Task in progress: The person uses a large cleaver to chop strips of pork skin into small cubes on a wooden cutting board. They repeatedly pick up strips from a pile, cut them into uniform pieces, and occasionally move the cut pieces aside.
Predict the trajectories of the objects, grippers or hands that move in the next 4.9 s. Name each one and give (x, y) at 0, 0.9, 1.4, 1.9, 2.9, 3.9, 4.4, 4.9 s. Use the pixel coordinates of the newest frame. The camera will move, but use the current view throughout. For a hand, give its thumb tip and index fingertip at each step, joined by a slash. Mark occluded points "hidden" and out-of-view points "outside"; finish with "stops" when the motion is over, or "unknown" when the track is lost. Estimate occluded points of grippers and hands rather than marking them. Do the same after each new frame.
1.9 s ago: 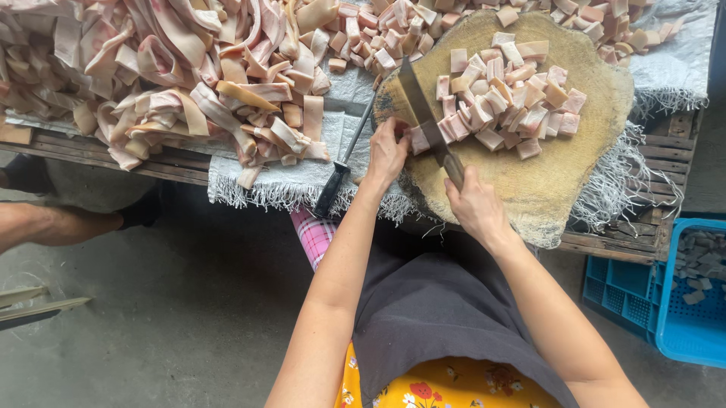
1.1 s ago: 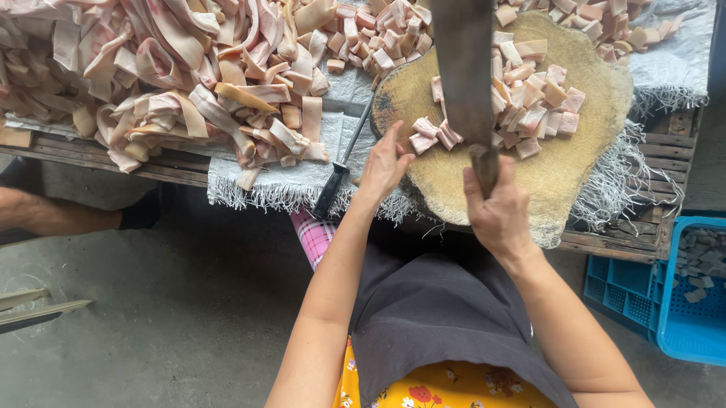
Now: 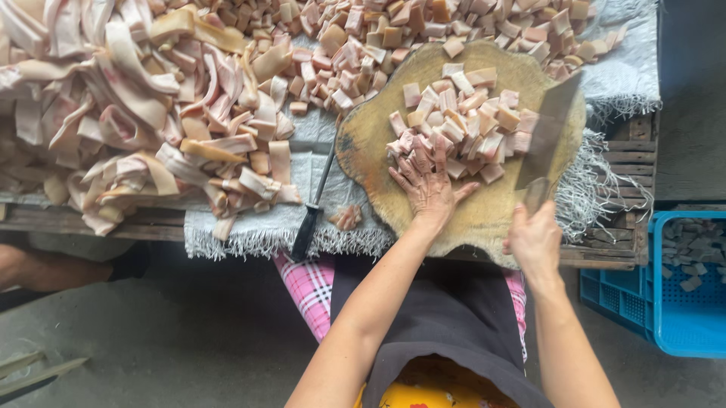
large steel cleaver: (547, 142) (557, 24) (555, 86) (548, 85) (544, 86) (444, 118) (443, 125) (448, 121)
heap of pork skin cubes: (463, 122) (406, 12) outside outside hidden hidden hidden hidden
bunch of pork skin strips: (221, 104) (221, 104) (221, 104) (221, 104) (221, 104) (220, 100) (254, 122) (251, 130)
left hand: (479, 187)/(437, 138) (421, 87)/(379, 38) (435, 12)/outside outside (264, 83)/(267, 73) (239, 102)/(223, 105) (325, 137)/(315, 128) (116, 167)/(87, 186)
right hand: (517, 203)/(531, 210) (544, 106)/(554, 110) (537, 148)/(549, 157) (535, 143)/(548, 152) (532, 148)/(542, 157) (453, 172)/(474, 175) (453, 179)/(474, 182) (457, 179)/(479, 183)

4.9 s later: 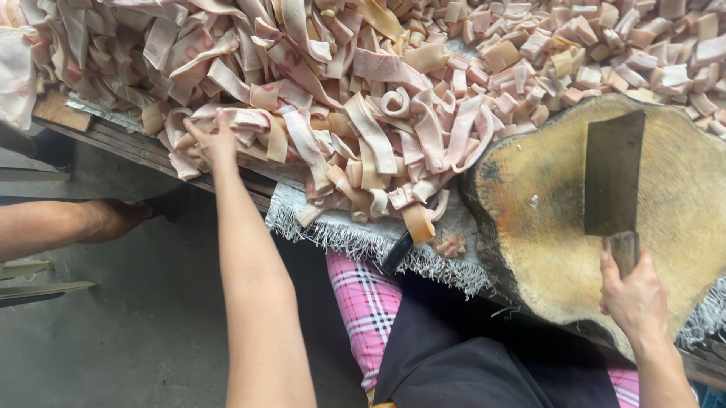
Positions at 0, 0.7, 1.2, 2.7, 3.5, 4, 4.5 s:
large steel cleaver: (614, 187) (618, 184) (623, 193) (620, 194) (616, 199) (611, 199) (583, 232)
bunch of pork skin strips: (414, 136) (414, 136) (414, 136) (427, 168) (419, 162) (412, 161) (401, 172)
handful of curled pork skin strips: (227, 130) (354, 116) (398, 127) hidden hidden hidden hidden
left hand: (222, 114)/(186, 124) (399, 117)/(384, 109) (434, 84)/(410, 82) (467, 177)/(457, 154) (441, 38)/(432, 42) (452, 121)/(437, 92) (444, 193)/(435, 166)
right hand: (603, 256)/(623, 267) (604, 251)/(627, 263) (607, 259)/(632, 271) (605, 261)/(636, 269) (605, 261)/(626, 271) (598, 267)/(623, 270) (563, 305)/(600, 295)

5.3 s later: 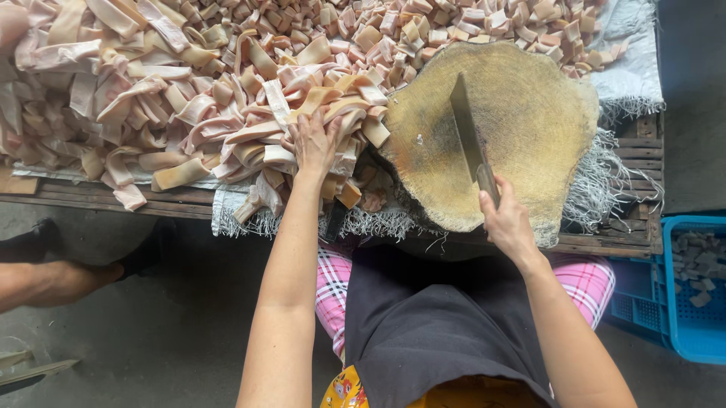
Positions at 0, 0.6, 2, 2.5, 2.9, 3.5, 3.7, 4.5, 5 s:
large steel cleaver: (470, 136) (470, 137) (492, 151) (497, 147) (501, 147) (507, 149) (509, 147) (507, 149) (497, 147)
bunch of pork skin strips: (306, 136) (291, 138) stops
thick pork skin strip: hidden hidden (433, 160) (433, 160) (433, 160) (433, 160) (433, 157) (433, 136) (441, 179)
tan-backed pork skin strip: hidden hidden (369, 117) (375, 115) (371, 110) (372, 101) (382, 112) stops
left hand: (342, 123)/(325, 110) (368, 78)/(366, 80) (347, 162)/(350, 153) (374, 132)/(380, 115) (405, 127)/(407, 127) (396, 119)/(395, 113) (446, 178)/(466, 156) (417, 139)/(410, 127) (416, 179)/(416, 168)
right hand: (482, 195)/(495, 179) (483, 193)/(499, 184) (497, 206)/(509, 202) (502, 204)/(515, 202) (502, 205)/(516, 198) (509, 208)/(520, 205) (510, 206)/(522, 204) (510, 207)/(524, 200) (501, 204)/(517, 192)

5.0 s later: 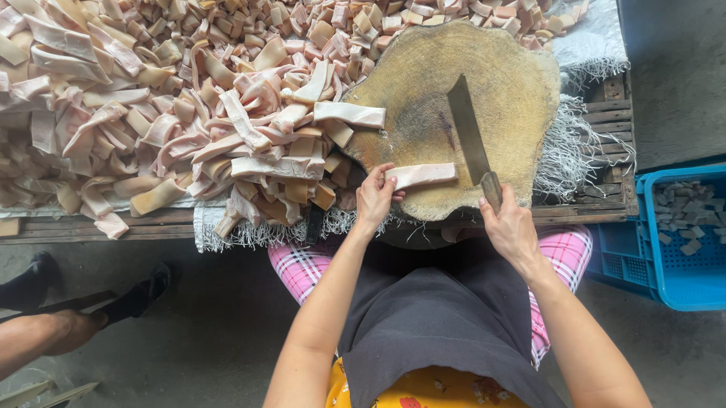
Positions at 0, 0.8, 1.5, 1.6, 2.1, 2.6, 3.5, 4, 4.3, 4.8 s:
large steel cleaver: (470, 138) (456, 131) (472, 105) (447, 112) (476, 107) (454, 116) (420, 184) (470, 146) (462, 146) (465, 143)
tan-backed pork skin strip: (349, 113) (349, 113) (349, 113) (349, 113) (349, 113) (349, 113) (348, 111) (399, 131) (433, 153) (444, 162)
flat white pork skin strip: hidden hidden hidden hidden hidden hidden hidden (367, 110) (404, 134) (401, 138)
flat white pork skin strip: hidden hidden hidden hidden hidden hidden hidden (340, 114) (384, 146) (377, 141)
left hand: (394, 178)/(393, 166) (395, 191)/(392, 181) (408, 185)/(404, 178) (408, 184)/(405, 178) (415, 182)/(412, 177) (413, 177)/(414, 170) (323, 124)/(325, 94) (389, 141)/(389, 128) (414, 167)/(421, 159) (428, 191)/(428, 167)
right hand: (480, 196)/(495, 181) (478, 199)/(489, 199) (482, 186)/(496, 179) (462, 194)/(478, 184) (483, 189)/(498, 182) (474, 191)/(488, 179) (453, 245)/(463, 232) (484, 202)/(500, 195) (477, 205)/(493, 200) (478, 203)/(496, 200)

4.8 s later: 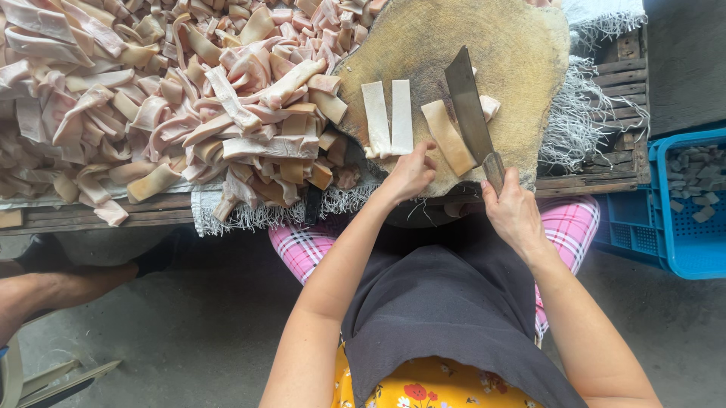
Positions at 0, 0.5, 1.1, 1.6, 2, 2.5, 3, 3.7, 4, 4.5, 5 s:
large steel cleaver: (471, 116) (483, 97) (502, 114) (479, 75) (484, 71) (480, 84) (472, 108) (501, 71) (453, 119) (445, 142) (473, 119)
tan-backed pork skin strip: (448, 137) (438, 122) (465, 131) (437, 149) (434, 149) (439, 151) (446, 150) (448, 148) (445, 148) hidden hidden
left hand: (431, 169)/(431, 143) (450, 147)/(443, 138) (446, 140)/(438, 126) (408, 155)/(403, 149) (412, 155)/(408, 149) (424, 151)/(423, 146) (430, 149)/(429, 146) (432, 143)/(434, 138) (438, 148)/(434, 143) (383, 151)/(387, 129) (383, 150)/(387, 133)
right hand: (485, 181)/(505, 177) (508, 154)/(525, 142) (511, 182)/(526, 180) (492, 165)/(510, 153) (507, 154)/(523, 142) (504, 162)/(519, 153) (496, 171)/(511, 163) (507, 164)/(525, 152) (474, 178)/(492, 169) (471, 204)/(484, 197) (488, 183)/(505, 179)

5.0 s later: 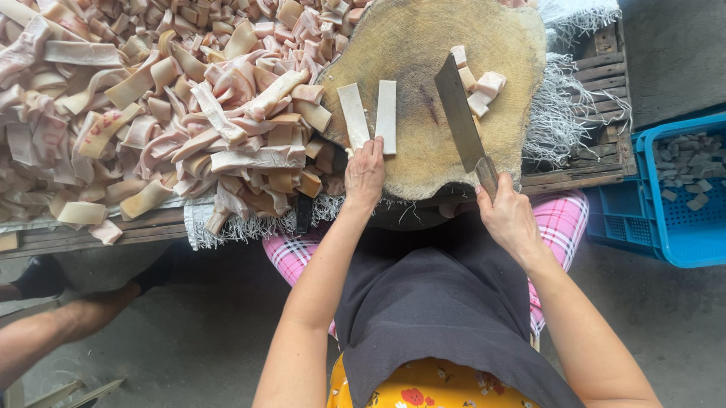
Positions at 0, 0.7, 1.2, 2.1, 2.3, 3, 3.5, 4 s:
large steel cleaver: (461, 122) (427, 107) (379, 117) (482, 115) (482, 114) (452, 121) (482, 64) (465, 99)
flat white pork skin strip: (386, 117) (384, 106) (389, 108) (407, 108) (444, 112) (424, 155) stops
left hand: (375, 156)/(377, 139) (369, 141)/(374, 129) (336, 145)/(327, 128) (421, 121)/(414, 113) (427, 131)/(420, 116) (397, 156)/(397, 150) stops
right hand: (478, 186)/(496, 181) (454, 184)/(466, 178) (402, 176)/(419, 165) (499, 176)/(517, 174) (497, 181)/(512, 183) (473, 176)/(492, 166) (500, 153)/(515, 139) (493, 170)/(508, 162)

